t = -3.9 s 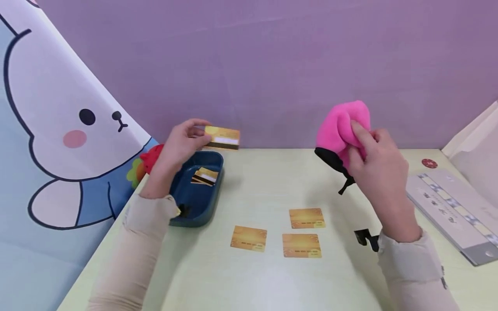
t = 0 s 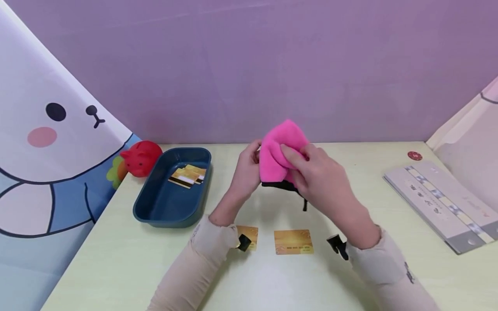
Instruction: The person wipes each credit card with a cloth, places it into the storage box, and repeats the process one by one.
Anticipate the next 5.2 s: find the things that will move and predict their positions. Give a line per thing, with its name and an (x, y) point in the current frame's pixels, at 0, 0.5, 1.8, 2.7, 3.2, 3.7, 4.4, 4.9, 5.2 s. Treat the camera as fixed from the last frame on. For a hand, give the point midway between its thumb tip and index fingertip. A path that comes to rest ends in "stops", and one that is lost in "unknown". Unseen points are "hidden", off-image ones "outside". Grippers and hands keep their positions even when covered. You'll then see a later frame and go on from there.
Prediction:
pink and black cloth: (281, 154) (282, 152) (277, 156) (329, 128) (332, 124) (329, 125) (285, 149) (330, 132) (303, 134)
left hand: (272, 151) (269, 149) (267, 150) (256, 140) (257, 142) (256, 143) (270, 153) (263, 143) (264, 143)
right hand: (283, 161) (284, 161) (288, 161) (340, 134) (345, 131) (340, 131) (295, 156) (340, 134) (312, 141)

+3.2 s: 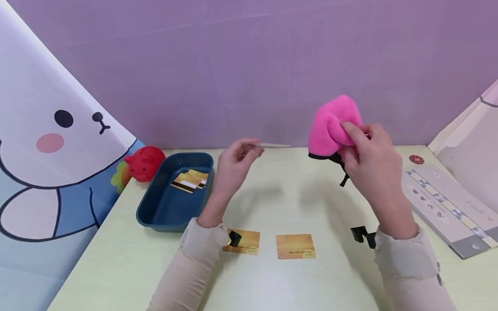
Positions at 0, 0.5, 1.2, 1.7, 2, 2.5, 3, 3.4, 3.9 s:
pink and black cloth: (332, 128) (329, 129) (286, 152) (330, 135) (303, 137) (281, 154) (316, 141) (337, 134) (338, 133)
gold credit card: (272, 145) (268, 145) (275, 147) (280, 148) (271, 149) (275, 150) (278, 150) (277, 147) (202, 146)
left hand: (258, 146) (257, 147) (271, 157) (264, 146) (265, 147) (267, 153) (266, 147) (258, 143) (188, 137)
right hand: (345, 134) (340, 134) (296, 159) (340, 138) (313, 145) (288, 162) (327, 142) (350, 133) (352, 132)

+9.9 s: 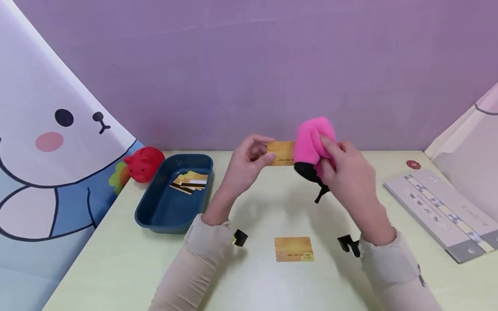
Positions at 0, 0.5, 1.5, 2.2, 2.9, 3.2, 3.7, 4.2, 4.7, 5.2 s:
pink and black cloth: (313, 149) (332, 140) (332, 140) (293, 148) (308, 148) (329, 142) (287, 156) (300, 152) (334, 140) (333, 141)
gold credit card: (282, 153) (281, 144) (271, 146) (271, 147) (280, 155) (280, 150) (279, 153) (278, 156) (282, 150) (202, 152)
left hand: (273, 148) (272, 150) (261, 150) (273, 149) (273, 150) (266, 144) (276, 157) (278, 153) (265, 143) (192, 145)
right hand: (321, 147) (346, 138) (345, 138) (301, 154) (318, 148) (338, 140) (294, 162) (310, 153) (346, 137) (346, 137)

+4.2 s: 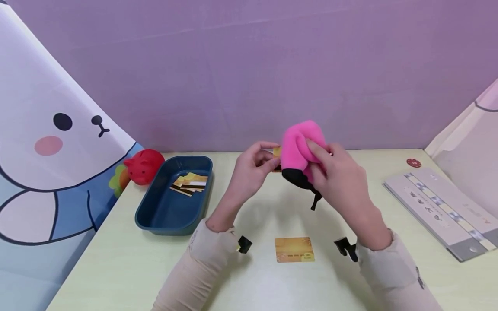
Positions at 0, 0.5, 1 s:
pink and black cloth: (300, 152) (334, 140) (333, 141)
gold credit card: (278, 156) (281, 151) (201, 154)
left hand: (278, 153) (264, 144) (191, 146)
right hand: (309, 153) (345, 137) (346, 137)

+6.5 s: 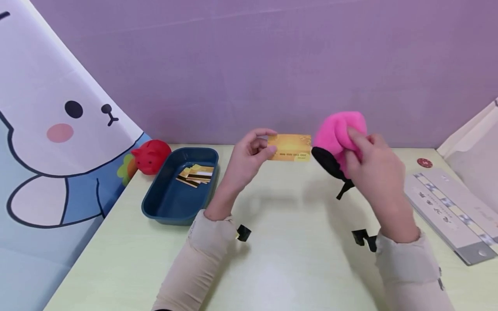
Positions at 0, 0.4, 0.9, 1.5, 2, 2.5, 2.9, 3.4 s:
pink and black cloth: (336, 143) (350, 137) (341, 138) (302, 155) (347, 141) (299, 159) (326, 151) (339, 149)
gold credit card: (289, 148) (284, 145) (285, 147) (282, 147) (280, 146) (287, 152) (293, 157) (198, 149)
left hand: (276, 143) (274, 144) (275, 147) (284, 151) (266, 141) (285, 158) (279, 150) (189, 140)
right hand: (348, 138) (364, 133) (353, 134) (312, 155) (358, 135) (309, 159) (338, 147) (356, 145)

